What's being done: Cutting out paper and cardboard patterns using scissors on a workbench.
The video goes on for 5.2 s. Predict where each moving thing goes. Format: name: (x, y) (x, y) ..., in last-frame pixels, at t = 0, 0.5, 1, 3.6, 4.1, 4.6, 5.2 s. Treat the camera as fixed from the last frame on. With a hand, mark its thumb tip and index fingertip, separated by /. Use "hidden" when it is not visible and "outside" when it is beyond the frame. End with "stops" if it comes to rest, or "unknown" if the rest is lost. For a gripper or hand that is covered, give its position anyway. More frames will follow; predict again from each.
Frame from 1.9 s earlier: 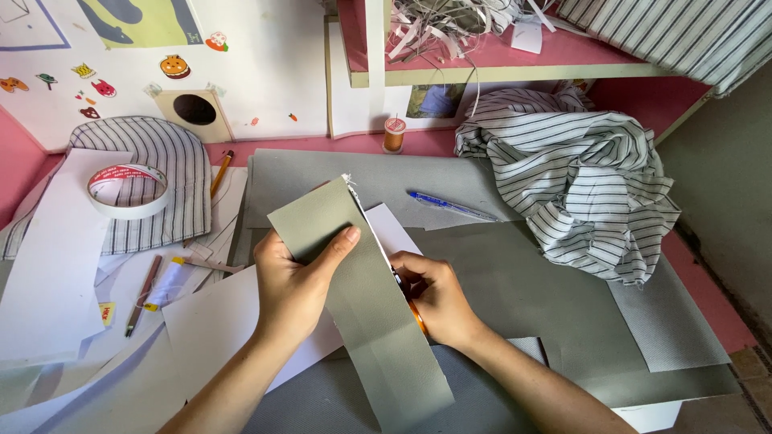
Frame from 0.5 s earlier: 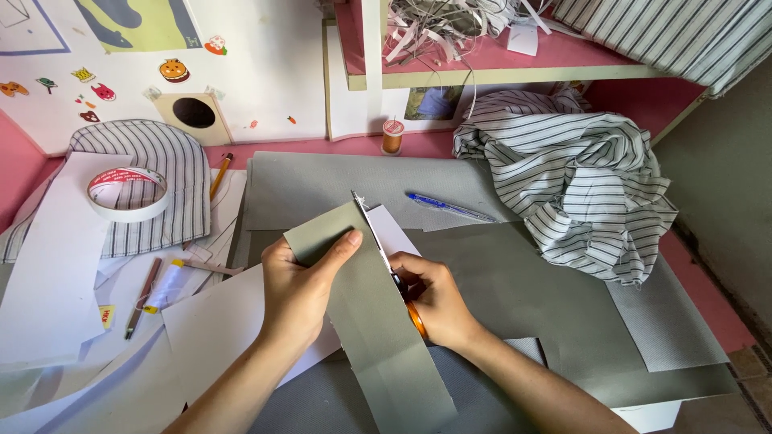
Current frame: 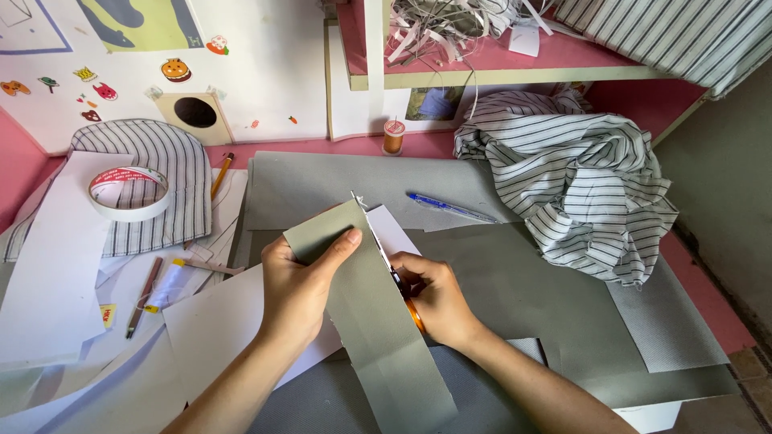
gray-green fabric strip with striped backing: (368, 319) (338, 300) (325, 311) (325, 311) (325, 311) (325, 311) (347, 305)
orange-handled scissors: (394, 276) (424, 240) (453, 252) (462, 198) (467, 198) stops
left hand: (369, 227)/(352, 240) (324, 218)/(289, 182) (356, 255)/(364, 193) unknown
right hand: (373, 297)/(371, 276) (401, 255)/(406, 252) (459, 267)/(440, 239) (444, 203)/(443, 219) (446, 201)/(448, 221) (449, 204)/(456, 222) (448, 203)/(448, 221)

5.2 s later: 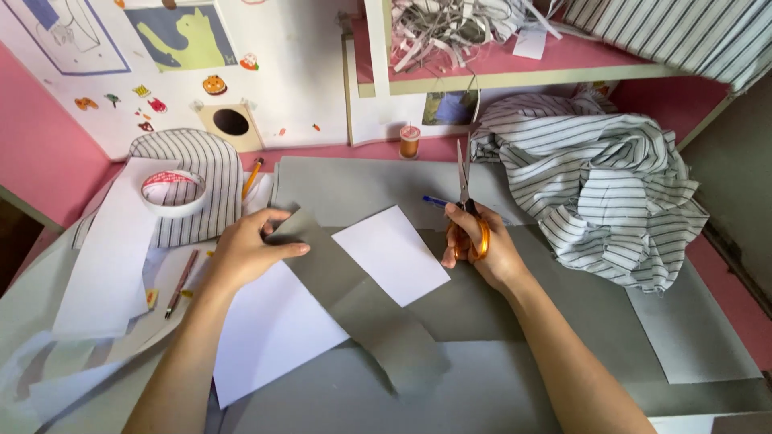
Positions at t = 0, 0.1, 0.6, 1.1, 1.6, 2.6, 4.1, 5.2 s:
gray-green fabric strip with striped backing: (353, 301) (358, 301) (334, 275) (395, 275) (336, 261) (323, 283) (334, 317) (332, 323)
orange-handled scissors: (466, 203) (463, 202) (445, 210) (420, 233) (419, 237) (423, 228) (426, 244) (425, 246)
left hand: (305, 253)/(286, 221) (297, 252)/(282, 230) (262, 208)/(258, 195) (301, 249)/(311, 246) (250, 196)/(246, 184) (350, 269)/(350, 267) (384, 290)/(386, 273) (376, 296)/(379, 286)
right hand: (445, 205)/(446, 222) (443, 205)/(444, 224) (419, 222)/(431, 213) (393, 260)/(403, 226) (399, 279)/(402, 253) (397, 260)/(402, 239) (392, 275)/(406, 253) (387, 278)/(407, 256)

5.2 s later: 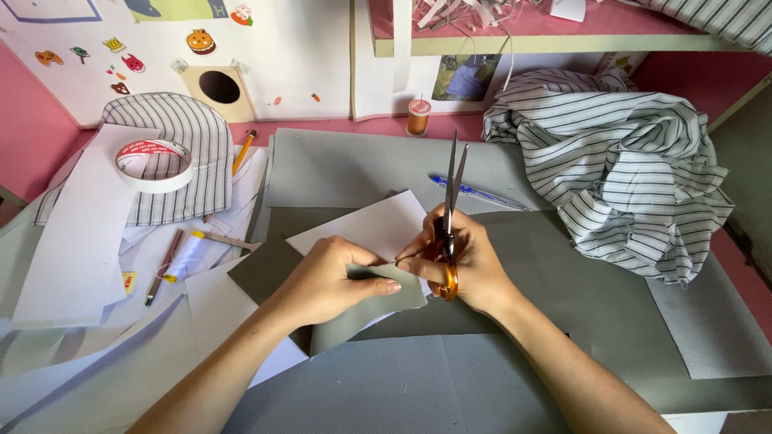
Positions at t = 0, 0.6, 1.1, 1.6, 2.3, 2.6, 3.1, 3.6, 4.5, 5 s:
gray-green fabric strip with striped backing: (338, 313) (288, 271) (295, 279) (293, 281) (293, 281) (292, 280) (290, 280) (291, 281) (287, 283) (293, 293)
orange-handled scissors: (446, 229) (421, 247) (401, 260) (398, 258) (399, 259) (399, 258) (401, 258) stops
left hand: (390, 285)/(393, 273) (329, 217)/(323, 216) (339, 224)/(335, 220) (344, 225)/(331, 235) (342, 223)/(322, 241) (340, 223)/(317, 241) (336, 218)/(332, 206) (335, 221)/(333, 206) (331, 228)/(326, 202) (346, 236)/(342, 212)
right hand: (402, 264)/(426, 240) (404, 280)/(400, 246) (395, 295)/(387, 279) (388, 295)/(384, 277) (385, 295)/(384, 277) (382, 294)/(387, 277) (387, 293)/(386, 274) (384, 297)/(386, 279) (386, 301)/(384, 275) (383, 295)/(381, 272)

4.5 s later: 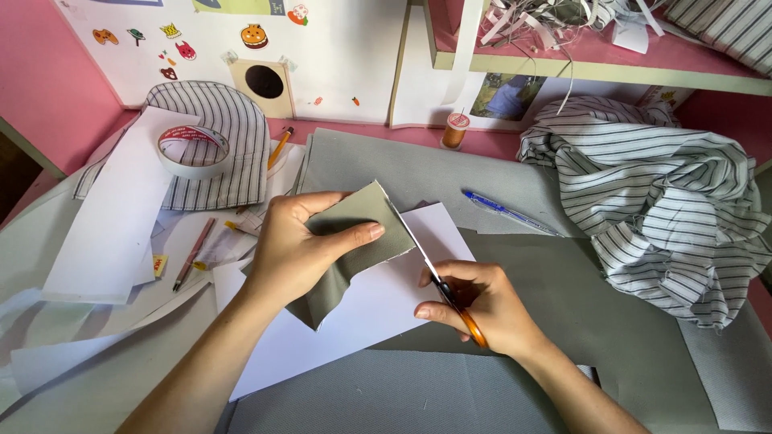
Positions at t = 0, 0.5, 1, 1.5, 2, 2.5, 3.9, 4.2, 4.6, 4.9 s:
gray-green fabric strip with striped backing: (328, 285) (336, 296) (334, 295) (328, 298) (342, 306) (345, 309) (353, 305) (353, 301) (377, 337) (419, 329)
orange-handled scissors: (435, 276) (438, 278) (439, 276) (436, 277) (436, 276) (439, 278) (448, 270) (465, 249) (522, 218) (554, 211)
left hand: (377, 235)/(375, 208) (394, 244)/(392, 220) (396, 245)/(394, 221) (383, 223)/(385, 226) (392, 228)/(400, 236) (404, 243)/(393, 263) (408, 247)/(400, 229) (398, 241)/(394, 236) (417, 334)/(408, 312) (404, 389)/(388, 359)
right hand: (419, 313)/(418, 287) (418, 308)/(417, 284) (415, 309)/(419, 283) (416, 308)/(419, 283) (416, 307)/(421, 290) (414, 303)/(418, 286) (431, 295)/(428, 276) (440, 277)/(435, 260) (480, 234)/(493, 218) (514, 220)/(530, 205)

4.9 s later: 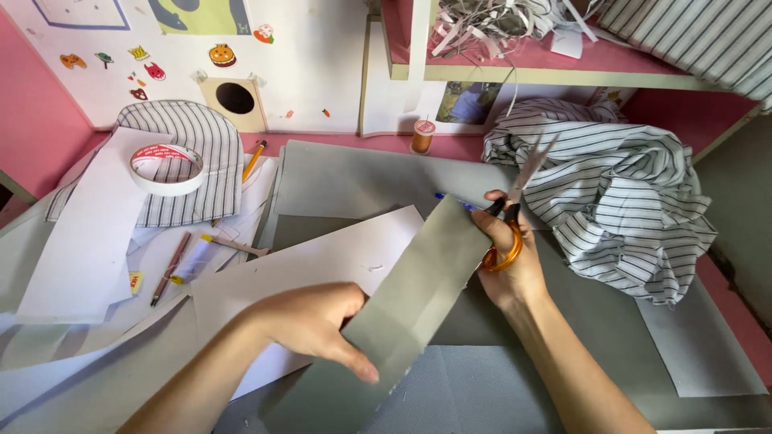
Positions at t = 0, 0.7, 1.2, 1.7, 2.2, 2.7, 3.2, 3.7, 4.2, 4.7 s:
gray-green fabric strip with striped backing: (392, 323) (400, 350) (354, 301) (371, 303) (373, 302) (373, 304) (371, 305) (382, 311) (381, 314) (374, 316)
orange-handled scissors: (510, 205) (453, 226) (407, 279) (401, 273) (400, 277) (401, 279) (399, 275) (403, 276) (404, 275) (397, 278)
left hand: (378, 379)/(363, 353) (434, 308)/(416, 301) (349, 222)/(348, 211) (380, 248)/(366, 236) (379, 247)/(366, 242) (379, 245)/(363, 241) (359, 231)/(347, 220) (372, 242)/(363, 241) (373, 243)/(366, 241) (361, 232)/(350, 228)
right hand: (475, 215)/(489, 201) (424, 252)/(428, 232) (385, 301)/(389, 283) (401, 297)/(396, 289) (383, 298)/(384, 289) (391, 300)/(380, 285) (389, 293)/(387, 287) (391, 293)/(387, 286) (395, 298)/(382, 281) (378, 297)/(383, 293)

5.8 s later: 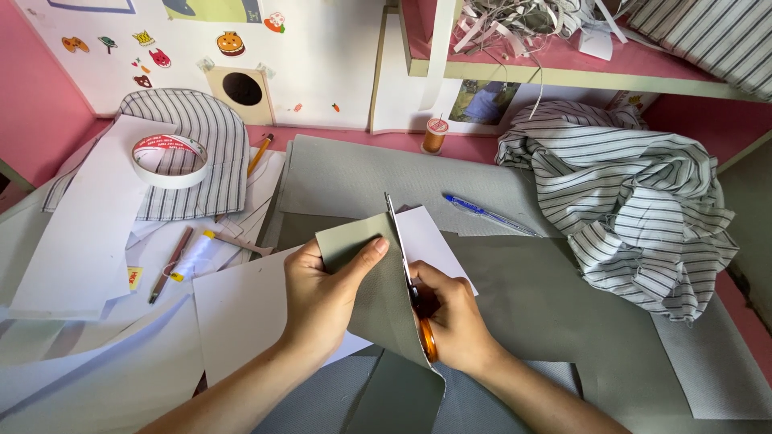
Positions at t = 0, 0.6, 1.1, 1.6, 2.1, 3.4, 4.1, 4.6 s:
gray-green fabric strip with striped backing: (391, 328) (386, 325) (388, 328) (389, 333) (389, 329) (377, 299) (382, 307) (380, 306)
orange-handled scissors: (410, 285) (415, 281) (412, 282) (413, 279) (425, 268) (414, 284) stops
left hand: (381, 243)/(372, 244) (373, 237)/(363, 231) (379, 241)/(366, 220) (386, 247)/(376, 222) (388, 240)/(374, 227) (382, 235)/(363, 223) (389, 247)/(366, 237) (391, 244)/(366, 233)
right hand: (396, 304)/(397, 300) (395, 291)/(397, 294) (398, 295)/(393, 291) (397, 291)/(399, 296) (404, 280)/(403, 281) (389, 307)/(390, 299) (398, 307)/(400, 294) (405, 305)/(401, 289)

